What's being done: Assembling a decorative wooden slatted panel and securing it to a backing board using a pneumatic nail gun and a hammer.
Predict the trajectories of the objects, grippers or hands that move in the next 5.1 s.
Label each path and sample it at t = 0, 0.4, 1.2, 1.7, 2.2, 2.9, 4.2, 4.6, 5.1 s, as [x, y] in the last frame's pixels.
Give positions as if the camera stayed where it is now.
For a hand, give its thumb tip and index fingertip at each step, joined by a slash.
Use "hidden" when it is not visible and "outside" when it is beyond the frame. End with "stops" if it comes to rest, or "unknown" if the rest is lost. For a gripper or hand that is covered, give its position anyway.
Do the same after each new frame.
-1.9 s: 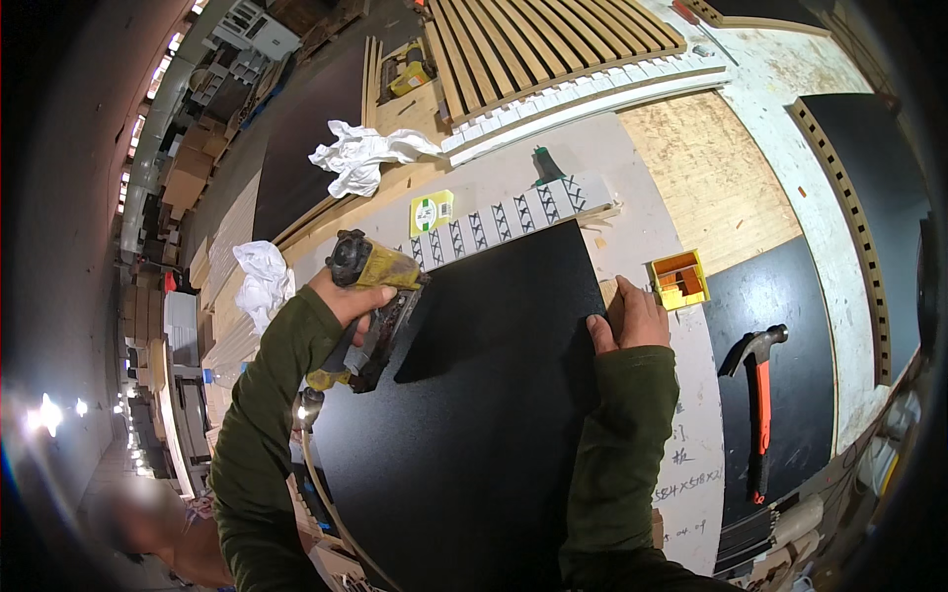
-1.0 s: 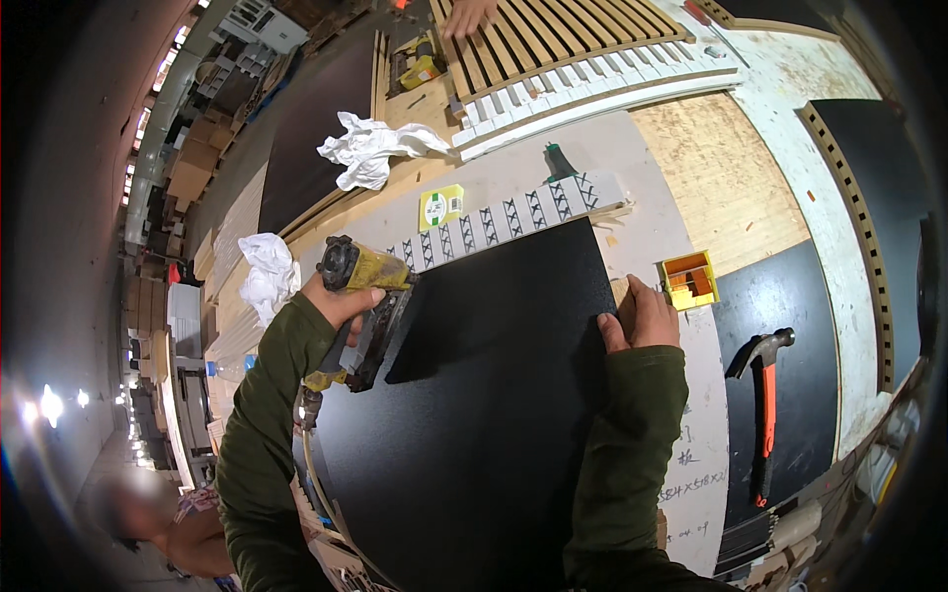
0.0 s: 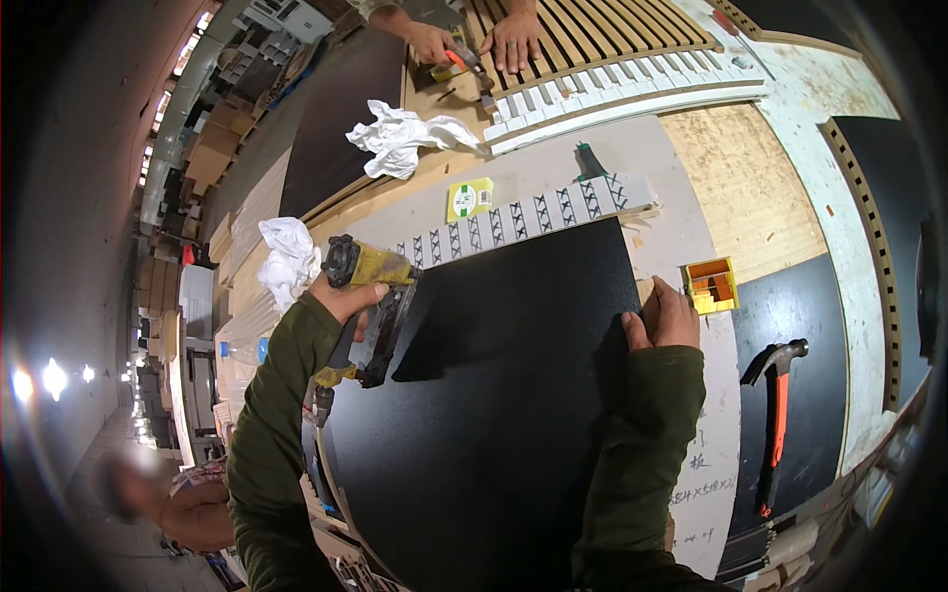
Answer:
yellow pneumatic nail gun: [370, 280] [373, 278] [359, 378] [370, 513] outside outside [337, 580] [339, 561] [341, 559]
left hand: [383, 289]/[380, 279] [388, 287]/[384, 280] [370, 393]/[364, 372] [490, 518]/[490, 471] outside outside outside/[342, 575] [345, 571]/[344, 563] [348, 570]/[347, 561]
right hand: [633, 319]/[662, 279] [631, 319]/[660, 279] [647, 316]/[676, 289] [601, 380]/[659, 321] [566, 562]/[622, 537] [401, 559]/[377, 533] outside [453, 555]/[442, 538] [631, 546]/[695, 515]

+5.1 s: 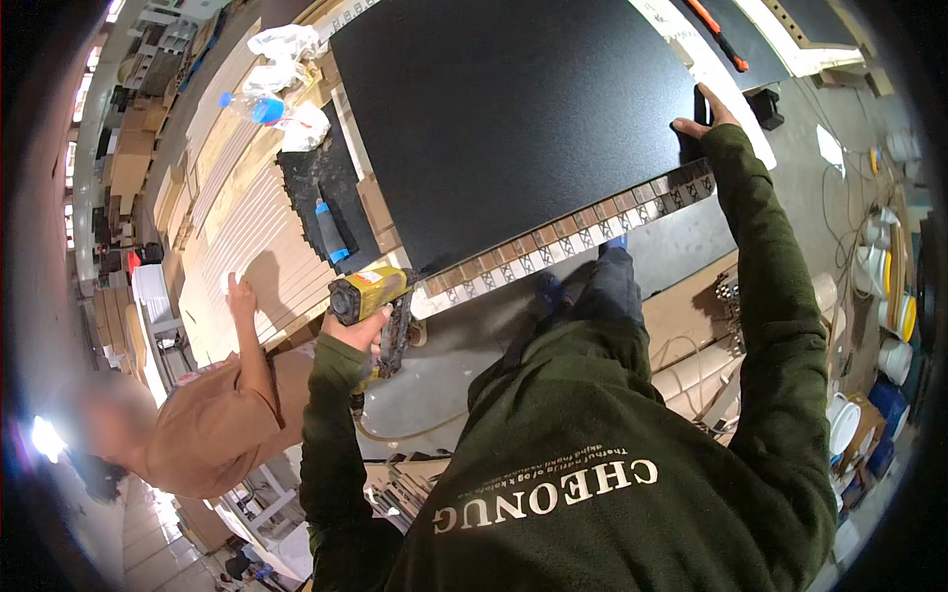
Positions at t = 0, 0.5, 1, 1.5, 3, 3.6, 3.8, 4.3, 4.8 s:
yellow pneumatic nail gun: [375, 299] [374, 294] [382, 287] [390, 279] [424, 259] [442, 246] [444, 247] [460, 235] [475, 228]
left hand: [387, 310]/[381, 309] [384, 305]/[378, 303] [395, 300]/[389, 292] [401, 295]/[391, 284] [440, 278]/[422, 250] [455, 263]/[443, 246] [457, 267]/[441, 239] [474, 256]/[457, 227] [490, 249]/[471, 226]
right hand: [673, 125]/[699, 85] [689, 119]/[699, 101] [687, 116]/[703, 98] [683, 117]/[702, 99] [683, 115]/[701, 98] [678, 115]/[694, 96] [673, 115]/[690, 96] stops

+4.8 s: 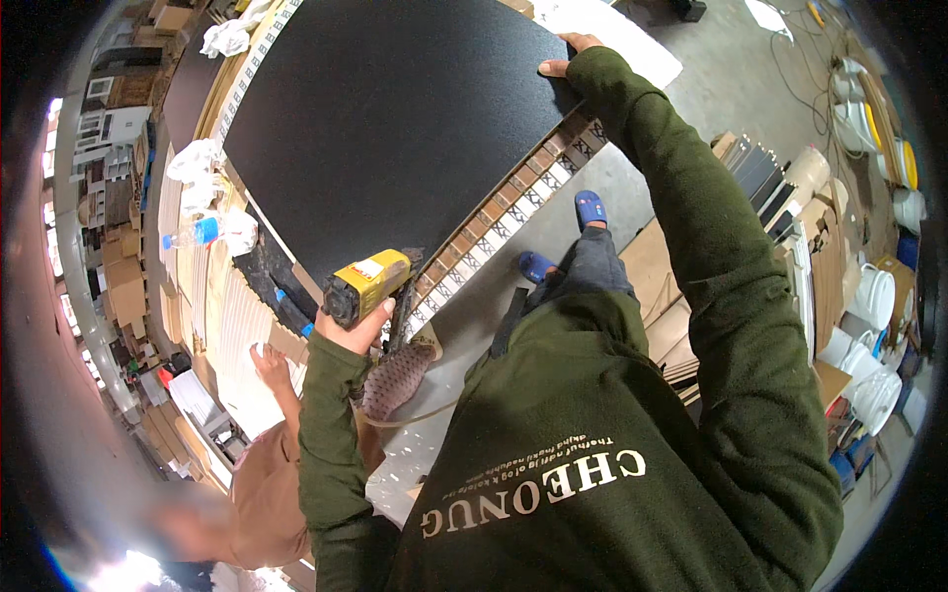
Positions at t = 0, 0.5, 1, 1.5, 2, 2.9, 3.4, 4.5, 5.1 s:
yellow pneumatic nail gun: [372, 287] [379, 279] [388, 261] [389, 252] [399, 239] [410, 217] [419, 205] [430, 204] [445, 186]
left hand: [388, 303]/[372, 284] [396, 294]/[379, 273] [402, 278]/[387, 255] [406, 272]/[390, 251] [418, 259]/[401, 237] [429, 234]/[412, 217] [438, 226]/[422, 204] [452, 225]/[425, 192] [470, 206]/[439, 184]

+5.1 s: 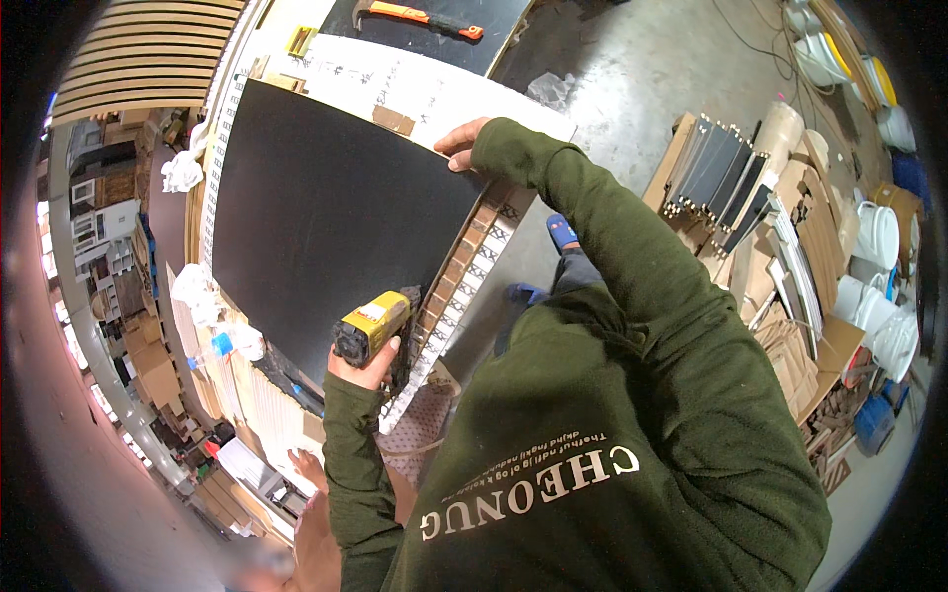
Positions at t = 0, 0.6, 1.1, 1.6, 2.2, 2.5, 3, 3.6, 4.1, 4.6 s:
yellow pneumatic nail gun: [378, 326] [383, 316] [385, 310] [386, 303] [392, 290] [389, 290] [390, 290] [396, 273] [397, 264] [406, 239]
left hand: [397, 342]/[375, 318] [402, 332]/[383, 312] [405, 326]/[388, 309] [407, 318]/[390, 303] [416, 304]/[396, 285] [412, 309]/[391, 288] [412, 305]/[394, 290] [419, 290]/[399, 272] [419, 281]/[401, 269] [431, 256]/[414, 247]

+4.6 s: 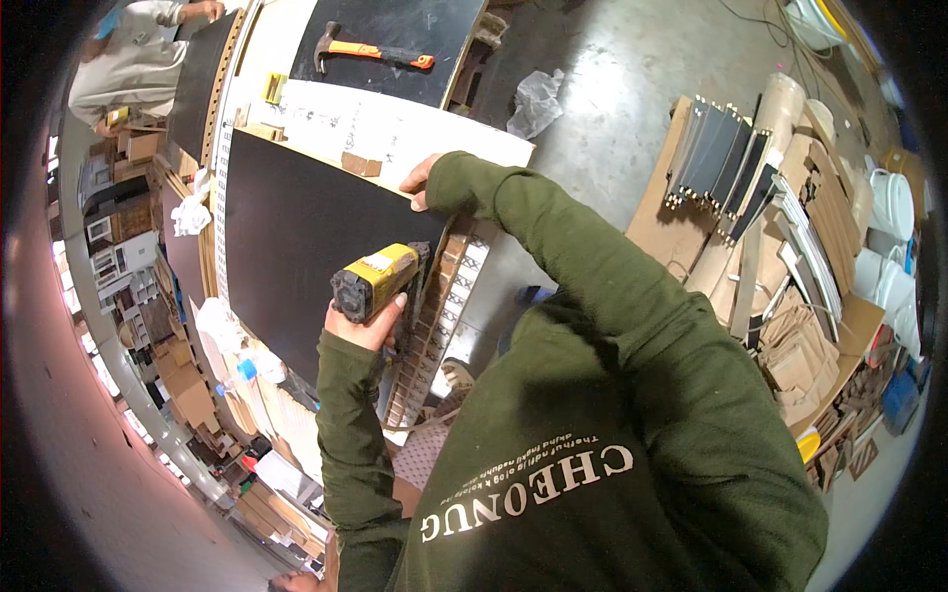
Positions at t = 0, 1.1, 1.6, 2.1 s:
yellow pneumatic nail gun: [379, 281] [382, 257] stops
left hand: [401, 297]/[389, 286] [406, 274]/[391, 256] stops
right hand: [418, 210]/[405, 190] [419, 188]/[403, 182] [425, 178]/[396, 165] [419, 185]/[395, 168]

